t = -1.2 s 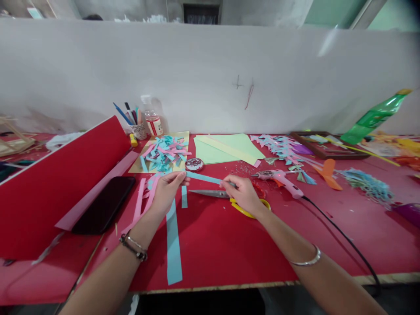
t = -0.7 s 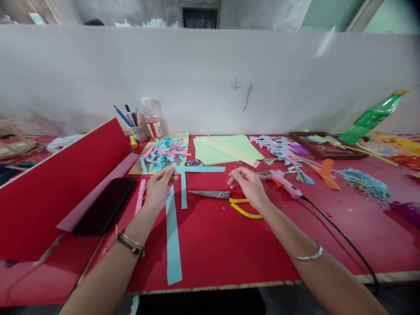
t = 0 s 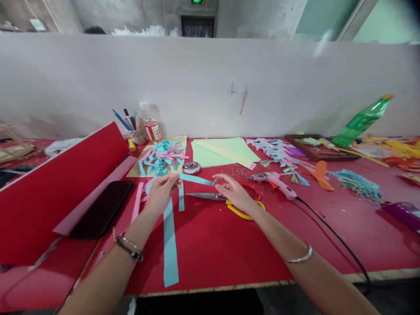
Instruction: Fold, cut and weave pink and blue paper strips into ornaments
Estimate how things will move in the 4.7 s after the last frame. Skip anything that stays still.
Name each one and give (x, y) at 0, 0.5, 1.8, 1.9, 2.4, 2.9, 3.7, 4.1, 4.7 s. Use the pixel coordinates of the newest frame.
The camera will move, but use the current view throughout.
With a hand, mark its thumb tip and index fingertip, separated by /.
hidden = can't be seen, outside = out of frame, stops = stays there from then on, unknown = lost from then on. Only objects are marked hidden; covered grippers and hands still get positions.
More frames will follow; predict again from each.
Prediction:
short light-blue paper strip: (197, 179) (204, 185) (209, 212) (195, 206) (181, 194) (186, 177) stops
long light-blue paper strip: (169, 240) (169, 240) (165, 235) (166, 231) (166, 229) (101, 176) (199, 237) (244, 241) (238, 243)
left hand: (179, 176)/(179, 180) (176, 180)/(179, 185) (179, 256)/(178, 223) (181, 281)/(182, 237) (143, 272)/(169, 249) (91, 178)/(102, 161) (168, 240)/(177, 242) (191, 247)/(194, 249) (183, 254)/(186, 247)
right hand: (217, 185)/(213, 178) (216, 195)/(212, 183) (210, 187)/(204, 192) (202, 185)/(199, 189) (191, 182)/(183, 173) (197, 204)/(187, 188) (232, 227)/(225, 227) (223, 245)/(215, 239) (207, 249)/(206, 253)

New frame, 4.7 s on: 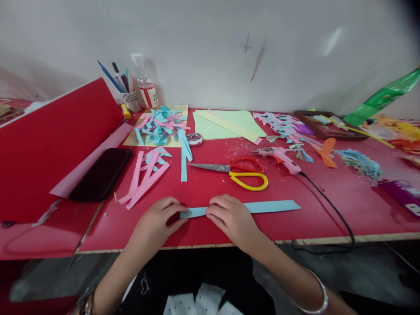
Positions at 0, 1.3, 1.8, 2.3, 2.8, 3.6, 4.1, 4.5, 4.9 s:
long light-blue paper strip: (241, 208) (241, 208) (251, 214) (252, 212) (251, 211) (247, 211) (241, 211) (240, 211) (238, 211)
left hand: (185, 217)/(188, 212) (190, 215)/(193, 213) (196, 216)/(196, 218) (202, 217)/(202, 217) (199, 214)/(195, 219) (195, 214)/(187, 221) (194, 212)/(188, 220) (185, 215)/(183, 217) (185, 218)/(184, 213)
right hand: (208, 214)/(207, 217) (297, 207)/(288, 204) (219, 221)/(212, 216) (222, 216)/(218, 220) (221, 212)/(222, 217) stops

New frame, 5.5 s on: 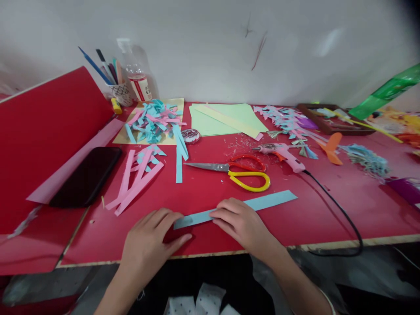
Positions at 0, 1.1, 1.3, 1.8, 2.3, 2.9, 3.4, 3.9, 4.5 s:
long light-blue paper strip: (236, 208) (232, 208) (234, 207) (230, 208) (214, 221) stops
left hand: (186, 230)/(181, 219) (187, 216)/(182, 224) (183, 217)/(179, 222) (178, 219)/(173, 224) (208, 225)/(210, 222) (208, 218)/(204, 222) (205, 217)/(204, 220) (227, 253)/(230, 221) (214, 255)/(212, 221)
right hand: (214, 220)/(210, 218) (210, 207)/(216, 214) (212, 206)/(219, 213) (239, 204)/(242, 207) (224, 219)/(221, 223) (237, 214)/(240, 220) stops

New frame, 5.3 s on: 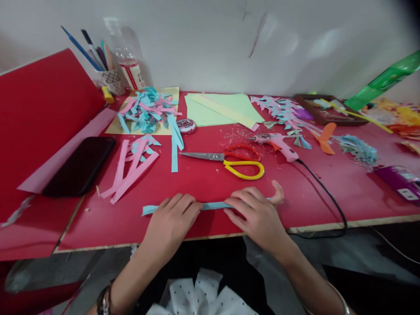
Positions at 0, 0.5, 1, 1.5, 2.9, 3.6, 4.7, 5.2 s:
left hand: (196, 210)/(201, 208) (190, 209)/(185, 213) (182, 206)/(177, 209) (175, 205)/(167, 208) (182, 241)/(174, 212) (161, 236)/(140, 215) (213, 242)/(216, 204) (211, 238)/(214, 203)
right hand: (226, 206)/(225, 205) (212, 206)/(212, 210) (211, 203)/(217, 207) (212, 203)/(218, 206) (211, 203)/(216, 205) (210, 203)/(216, 205) (241, 200)/(247, 204) (246, 202)/(251, 205)

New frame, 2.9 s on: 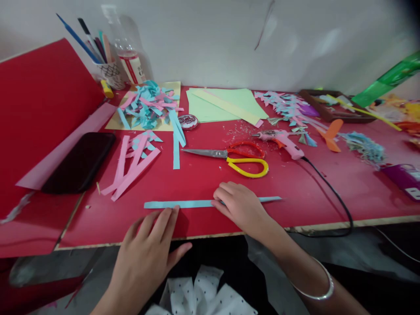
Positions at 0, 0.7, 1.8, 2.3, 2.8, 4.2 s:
left hand: (185, 239)/(176, 209) (163, 234)/(141, 212) (215, 239)/(219, 202) (214, 236)/(217, 201) (210, 232)/(216, 201) (197, 230)/(211, 201)
right hand: (214, 200)/(219, 203) (213, 201)/(218, 203) (245, 198)/(250, 202) (250, 200)/(255, 203) (259, 198)/(263, 202) (242, 225)/(241, 200)

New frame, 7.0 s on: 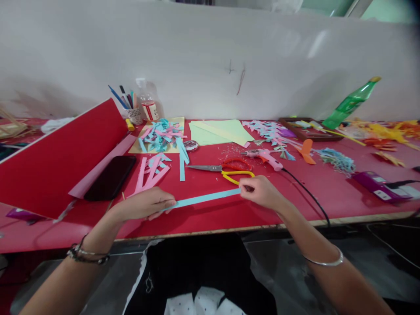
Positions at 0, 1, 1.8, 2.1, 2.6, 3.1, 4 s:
long light-blue paper strip: (203, 199) (171, 214) (211, 197) (189, 207) (205, 200) (237, 202) (203, 202)
left hand: (176, 203)/(160, 217) (193, 206)/(192, 210) (139, 204)/(137, 209) (194, 206)/(193, 202) (168, 204)/(163, 214) (189, 210)/(181, 219) (158, 202)/(147, 213)
right hand: (244, 190)/(247, 195) (201, 204)/(204, 209) (243, 192)/(252, 201) (215, 200)/(215, 207) (239, 193)/(241, 202) (196, 212)/(198, 213) (249, 201)/(251, 207)

